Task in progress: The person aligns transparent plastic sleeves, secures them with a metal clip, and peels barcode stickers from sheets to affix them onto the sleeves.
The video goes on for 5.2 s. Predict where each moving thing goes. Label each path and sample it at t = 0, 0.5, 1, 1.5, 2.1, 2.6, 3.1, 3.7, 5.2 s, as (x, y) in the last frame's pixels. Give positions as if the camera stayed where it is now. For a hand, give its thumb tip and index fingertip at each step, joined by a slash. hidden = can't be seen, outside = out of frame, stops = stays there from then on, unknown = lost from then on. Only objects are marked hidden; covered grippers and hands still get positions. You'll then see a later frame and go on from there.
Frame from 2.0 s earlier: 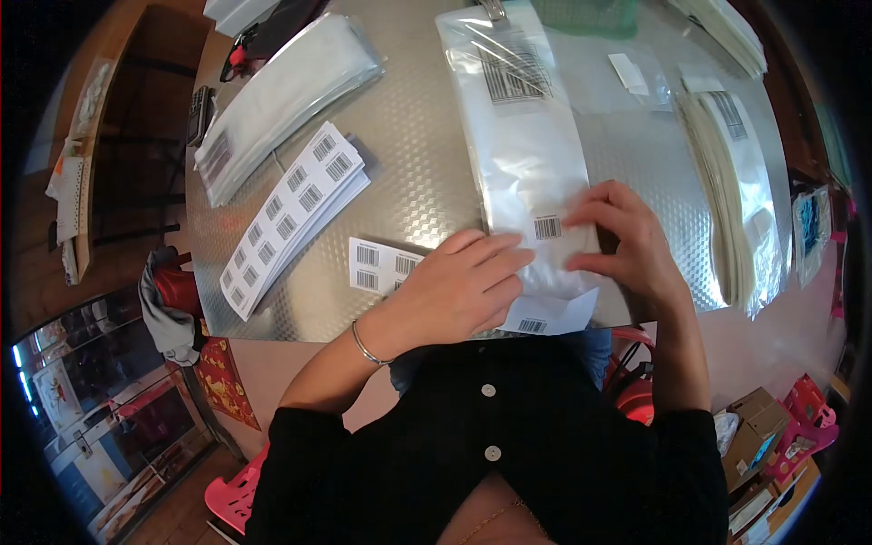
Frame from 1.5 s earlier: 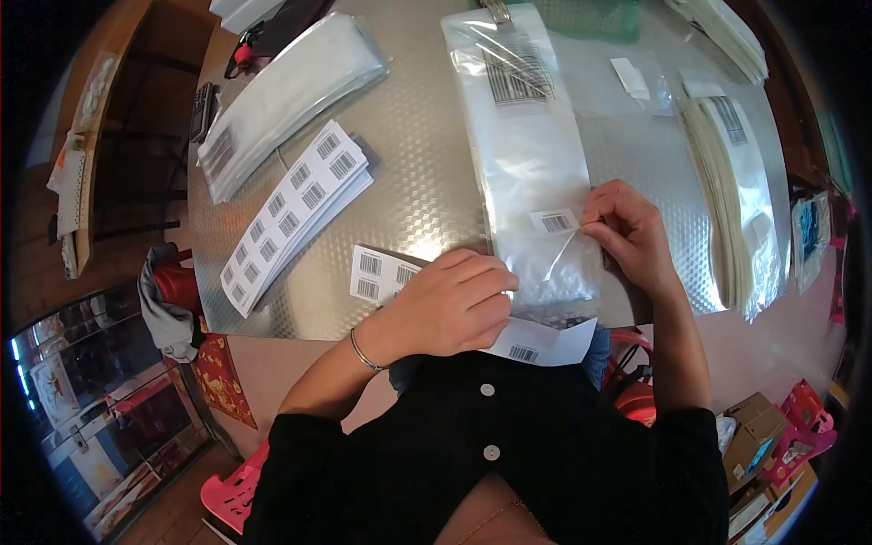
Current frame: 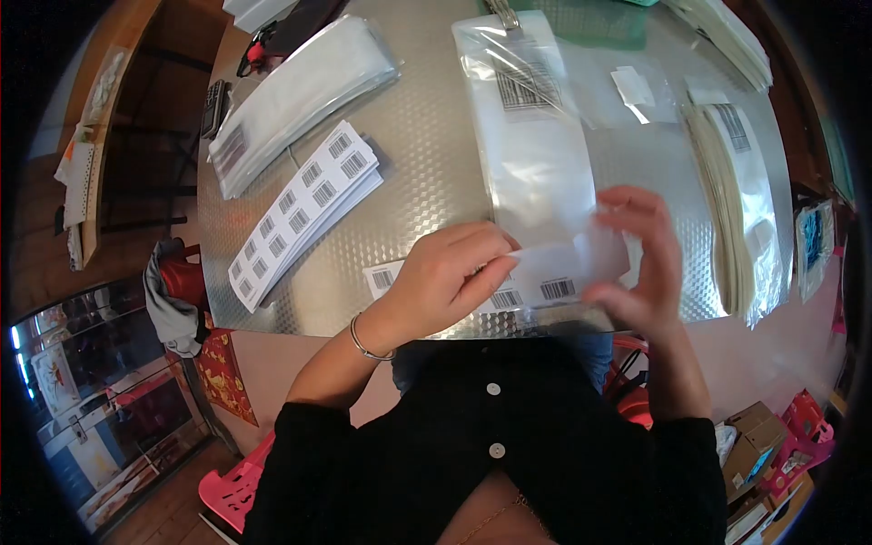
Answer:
barcode sticker sheet: (515, 279) (515, 275) (505, 281) (397, 287) (512, 317) (512, 317) (512, 317) (512, 317) (506, 305)
transparent plastic sleeve: (537, 161) (537, 161) (537, 161) (537, 161) (537, 161) (537, 161) (537, 161) (537, 161) (603, 109)
small barcode sticker: (557, 289) (547, 286) (536, 282) (599, 258) (560, 231) (553, 227) (551, 225) (551, 222) (628, 85)
left hand: (509, 268)/(502, 265) (499, 276)/(494, 287) (491, 254)/(487, 276) (502, 310)/(501, 299) (510, 311)/(505, 297) (508, 311)/(504, 296) (510, 312)/(506, 297) (513, 300)/(511, 284) (505, 293)/(500, 285)
right hand: (578, 284)/(598, 210) (544, 283)/(551, 239) (556, 286)/(559, 273) (617, 264)/(625, 247) (577, 229)/(584, 191) (565, 225)/(581, 191) (565, 225)/(579, 189) (554, 227)/(568, 180) (658, 144)/(650, 139)

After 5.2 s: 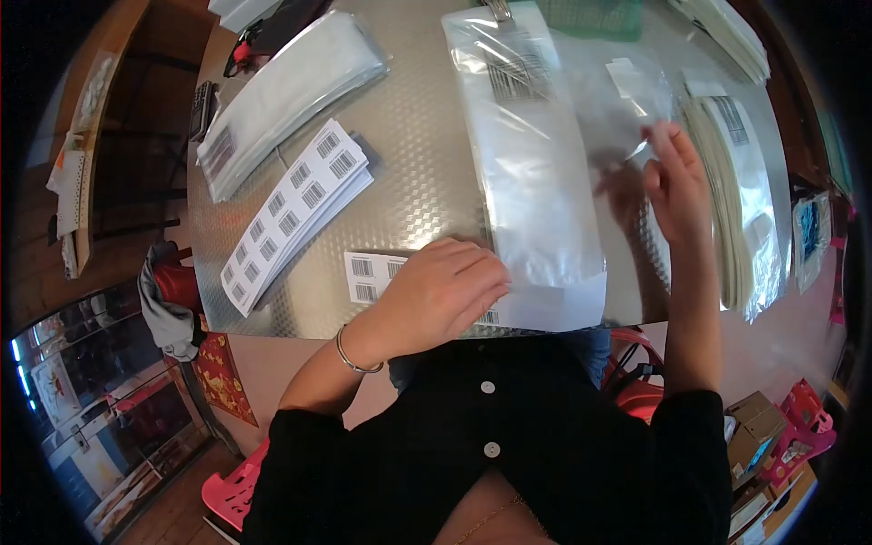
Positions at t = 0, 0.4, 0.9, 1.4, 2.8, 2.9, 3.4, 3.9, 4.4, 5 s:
barcode sticker sheet: (501, 305) (500, 301) (505, 303) (503, 308) (498, 327) (497, 327) (496, 335) (517, 341) (522, 330) (523, 327)
transparent plastic sleeve: (599, 102) (587, 73) (591, 82) stops
small barcode sticker: hidden hidden hidden (513, 295) (534, 308) (532, 309) (528, 324) (603, 240) (555, 231) (551, 222)
left hand: (500, 293)/(496, 285) (504, 275)/(495, 276) (515, 282)/(496, 280) (502, 317)/(509, 293) (514, 299)/(505, 306) (513, 301)/(503, 309) (501, 307)/(497, 314) (510, 320)/(501, 310) stops
right hand: (656, 138)/(648, 132) (674, 112)/(662, 99) (553, 292)/(561, 238) (553, 285)/(559, 255) (556, 331)/(552, 322) (556, 339)/(549, 330) (551, 347)/(553, 353) (613, 242)/(651, 182) (567, 227)/(588, 175) (558, 220)/(580, 171)

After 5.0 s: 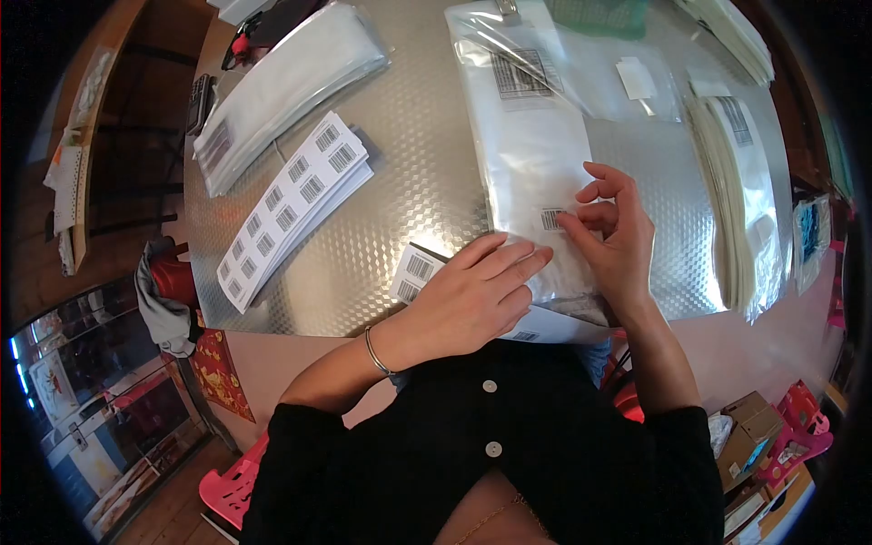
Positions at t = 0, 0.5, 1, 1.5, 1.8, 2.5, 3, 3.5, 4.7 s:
barcode sticker sheet: (525, 326) (523, 322) (520, 322) (522, 322) (525, 325) (527, 327) (518, 331) (525, 331) (515, 285)
transparent plastic sleeve: (533, 153) (533, 153) (533, 153) (533, 153) (533, 153) (536, 155) (593, 66) (574, 51) (574, 51)
small barcode sticker: (555, 219) (553, 218) (552, 217) (552, 219) (552, 219) (555, 216) (640, 58) hidden (609, 55)
left hand: (514, 313)/(505, 302) (519, 303)/(508, 292) (518, 297)/(514, 286) (516, 300)/(510, 290) (515, 310)/(508, 301) (511, 321)/(507, 310) (526, 318)/(514, 309) (528, 317)/(522, 307) (511, 270)/(501, 265)
right hand: (562, 218)/(585, 168) (559, 219)/(578, 165) (553, 217)/(565, 160) (579, 199)/(602, 153) (589, 228)/(594, 206) (588, 235)/(597, 229) (678, 81)/(661, 79) (524, 23)/outside (533, 167)/(506, 91)

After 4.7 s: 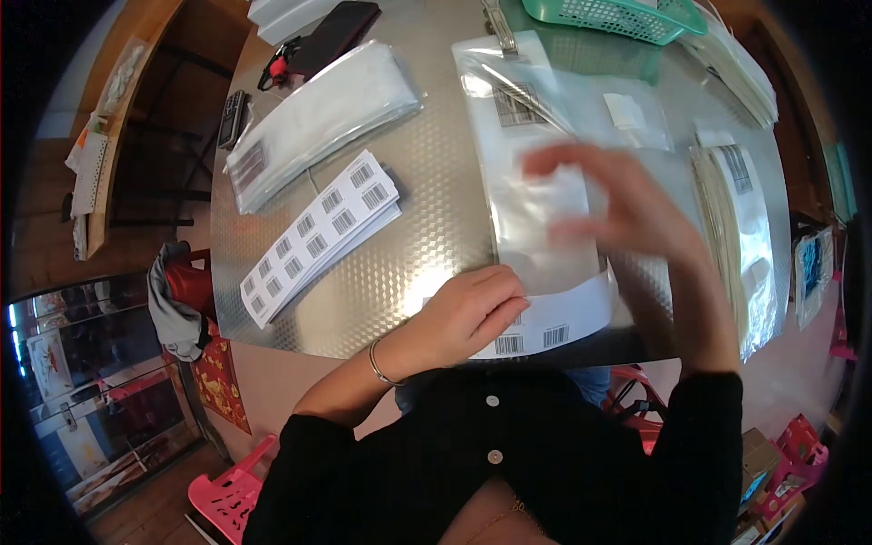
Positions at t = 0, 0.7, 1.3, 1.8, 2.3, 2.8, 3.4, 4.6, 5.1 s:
barcode sticker sheet: (525, 324) (532, 340) (532, 332) (538, 313) (549, 342) (536, 334) stops
small barcode sticker: (556, 335) (561, 350) (554, 341) (560, 322) (649, 272) (572, 239) (585, 191) (580, 225) (551, 240)
left hand: (522, 311)/(513, 305) (534, 328)/(517, 334) (533, 324)/(524, 331) (536, 295)/(524, 305) (530, 343)/(521, 333) (519, 331)/(519, 312) stops
right hand: (548, 223)/(530, 154) (556, 349)/(573, 307) (563, 336)/(577, 310) (573, 325)/(582, 317) (663, 266)/(670, 257) (584, 237)/(592, 195) (582, 268)/(583, 238) (588, 232)/(598, 195) (562, 237)/(577, 198)

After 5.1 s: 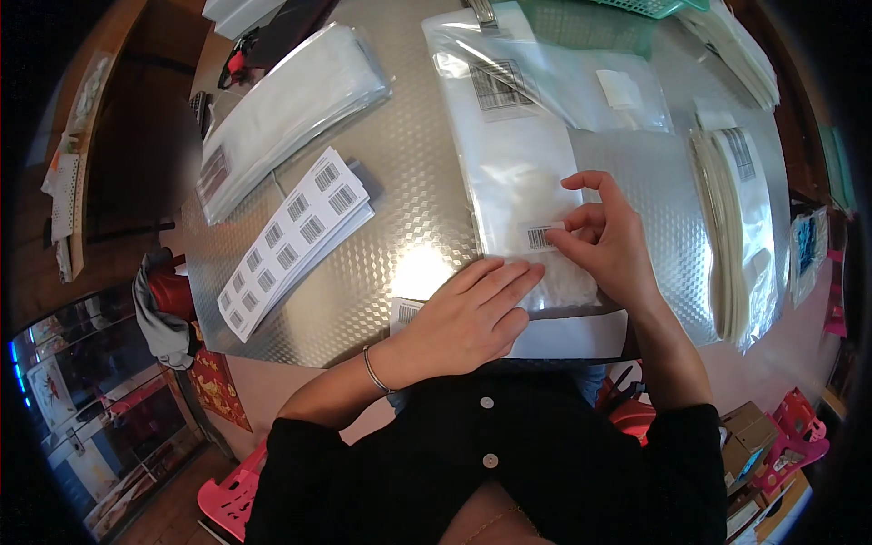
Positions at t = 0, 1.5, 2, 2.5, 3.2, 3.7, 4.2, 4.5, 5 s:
transparent plastic sleeve: (519, 165) (519, 165) (521, 169) (585, 76) (583, 87) stops
small barcode sticker: (541, 237) (541, 236) (543, 235) (625, 88) stops
left hand: (505, 338)/(505, 314) (507, 339)/(502, 327) (504, 356)/(504, 343) (502, 325)/(498, 313) (508, 322)/(499, 318) (510, 328)/(499, 321) (510, 332)/(504, 322) stops
right hand: (553, 233)/(569, 189) (576, 255)/(582, 225) (576, 246)/(578, 239) (683, 118)/(672, 103) unknown

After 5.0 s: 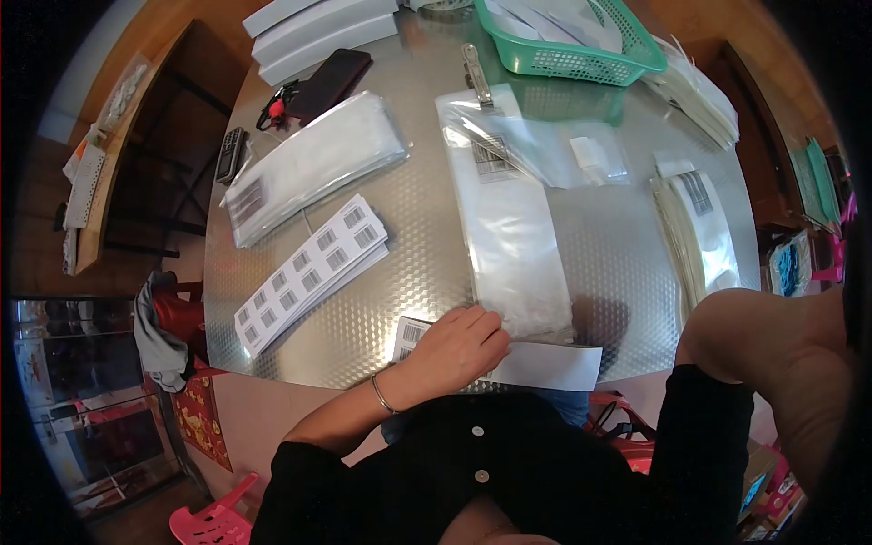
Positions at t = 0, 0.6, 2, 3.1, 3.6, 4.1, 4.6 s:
barcode sticker sheet: (512, 362) (512, 365) (513, 350) (520, 351) (517, 363) (527, 342) (522, 337)
small barcode sticker: hidden hidden (511, 344) (534, 339) (604, 330) (530, 213) (537, 221)
left hand: (503, 353)/(494, 346) (506, 357)/(498, 347) (505, 352)/(509, 344) (504, 348)/(507, 344) (503, 344)/(491, 338) (492, 343)/(493, 330) (490, 331)/(484, 320)
right hand: (746, 476)/(760, 473) (741, 468)/(743, 465) (524, 345)/(531, 308) (554, 359)/(549, 346) (580, 341)/(591, 330) (555, 294)/(550, 266) (559, 281)/(556, 269)

